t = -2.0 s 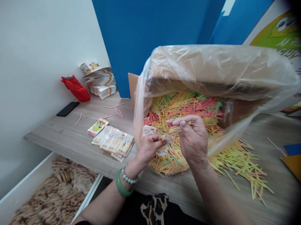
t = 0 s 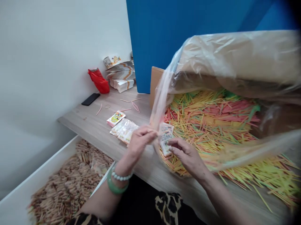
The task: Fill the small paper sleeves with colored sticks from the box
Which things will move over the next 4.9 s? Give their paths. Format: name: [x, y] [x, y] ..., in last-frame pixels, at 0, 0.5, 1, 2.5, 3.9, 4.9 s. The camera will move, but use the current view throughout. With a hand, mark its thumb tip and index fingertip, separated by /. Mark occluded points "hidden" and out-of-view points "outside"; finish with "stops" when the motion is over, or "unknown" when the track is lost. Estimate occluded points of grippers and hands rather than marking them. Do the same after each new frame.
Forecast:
small printed sleeve: [153, 134] [130, 126] [135, 132] stops
small printed sleeve: [166, 145] [169, 143] [183, 138] [177, 146] [204, 143] [181, 145]
left hand: [157, 131]/[158, 135] [135, 123]/[130, 118] [186, 139]/[184, 134] [183, 145]/[173, 147] [205, 141]/[210, 139] [190, 140]/[186, 140]
right hand: [172, 147]/[169, 146] [176, 138]/[174, 141] [188, 136]/[186, 142] [200, 135]/[196, 132] unknown

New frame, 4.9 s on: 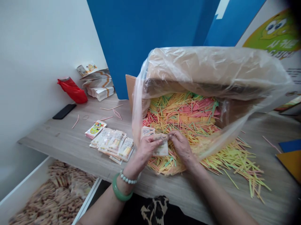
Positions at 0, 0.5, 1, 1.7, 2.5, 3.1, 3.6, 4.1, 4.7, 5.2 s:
small printed sleeve: [161, 146] [164, 148] [165, 152] [165, 152] [162, 148] [163, 140] [149, 143] [121, 142] [120, 145] [120, 145]
small printed sleeve: hidden hidden hidden hidden hidden hidden hidden [150, 145] [156, 141] [152, 142]
bunch of colored sticks: hidden [177, 132] [170, 138] [167, 139] hidden hidden hidden hidden hidden hidden
left hand: [166, 140]/[164, 140] [168, 144]/[161, 149] [173, 145]/[161, 151] [172, 146]/[162, 152] [167, 139]/[168, 145] [166, 139]/[167, 142] [151, 141]/[156, 144] [124, 139]/[124, 134] [160, 136]/[160, 137] [154, 134]/[153, 135]
right hand: [170, 135]/[168, 137] [180, 124]/[180, 124] [172, 127]/[171, 128] [170, 129]/[169, 131] [163, 133]/[160, 135] [166, 140]/[169, 143] [148, 150]/[148, 150] [155, 144]/[156, 144] [161, 143]/[160, 143] [173, 128]/[172, 125]

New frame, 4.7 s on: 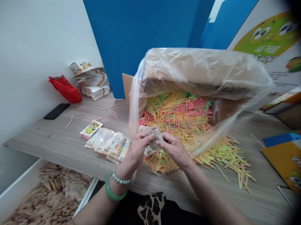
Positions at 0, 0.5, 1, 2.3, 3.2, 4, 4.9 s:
small printed sleeve: [153, 139] [150, 141] [148, 140] [162, 131] hidden [159, 140] [164, 146]
left hand: [158, 134]/[157, 136] [152, 133]/[151, 134] [150, 134]/[150, 135] [164, 130]/[166, 128] unknown
right hand: [159, 141]/[157, 142] [170, 127]/[169, 125] [170, 123]/[170, 121] [163, 135]/[161, 133] [167, 132]/[168, 136] [174, 129]/[174, 131] [181, 122]/[183, 124]

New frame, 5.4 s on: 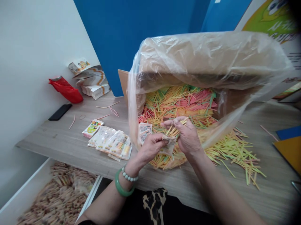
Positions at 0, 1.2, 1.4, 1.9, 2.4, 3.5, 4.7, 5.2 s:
small printed sleeve: [169, 145] [161, 145] [160, 145] [161, 148] [156, 146] [160, 150] [157, 145] [157, 138]
bunch of colored sticks: [175, 129] [180, 123] [181, 124] [170, 131] [173, 129] [176, 131] [165, 130] [160, 131]
left hand: [170, 141]/[165, 147] [163, 142]/[160, 147] [164, 142]/[155, 148] [168, 142]/[154, 147] [162, 143]/[154, 148] [167, 146]/[157, 150] [165, 136]/[164, 145] [160, 129]/[162, 131]
right hand: [173, 120]/[175, 122] [176, 115]/[176, 117] [179, 114]/[179, 117] [169, 122]/[169, 125] [169, 125]/[170, 127] [171, 122]/[173, 125] [159, 129]/[159, 133] [163, 130]/[160, 126]

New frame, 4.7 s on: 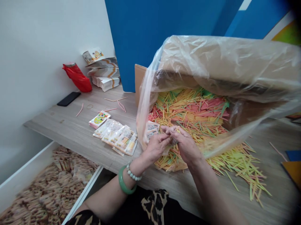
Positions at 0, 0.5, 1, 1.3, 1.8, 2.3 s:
small printed sleeve: [168, 145] [169, 138] [168, 138] [153, 147] [114, 131] [116, 137]
small printed sleeve: hidden hidden hidden hidden [153, 142] [161, 135]
left hand: [176, 138]/[173, 146] [171, 130]/[171, 132] unknown
right hand: [170, 129]/[169, 134] [175, 131]/[171, 126] [172, 140]/[173, 139] [156, 145]/[156, 147] [159, 142]/[162, 141] [169, 135]/[164, 137]

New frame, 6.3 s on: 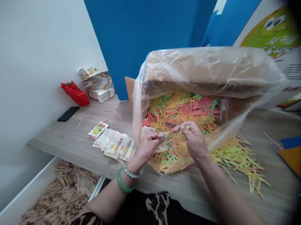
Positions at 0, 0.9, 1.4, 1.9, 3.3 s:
small printed sleeve: hidden [162, 147] [162, 151] [162, 146] [128, 146]
bunch of colored sticks: [185, 128] [170, 134] [165, 137] [165, 138] hidden
right hand: [180, 126]/[179, 128] [171, 128]/[171, 131] [160, 133]/[162, 138] [169, 132]/[167, 134] [146, 147]/[147, 150]

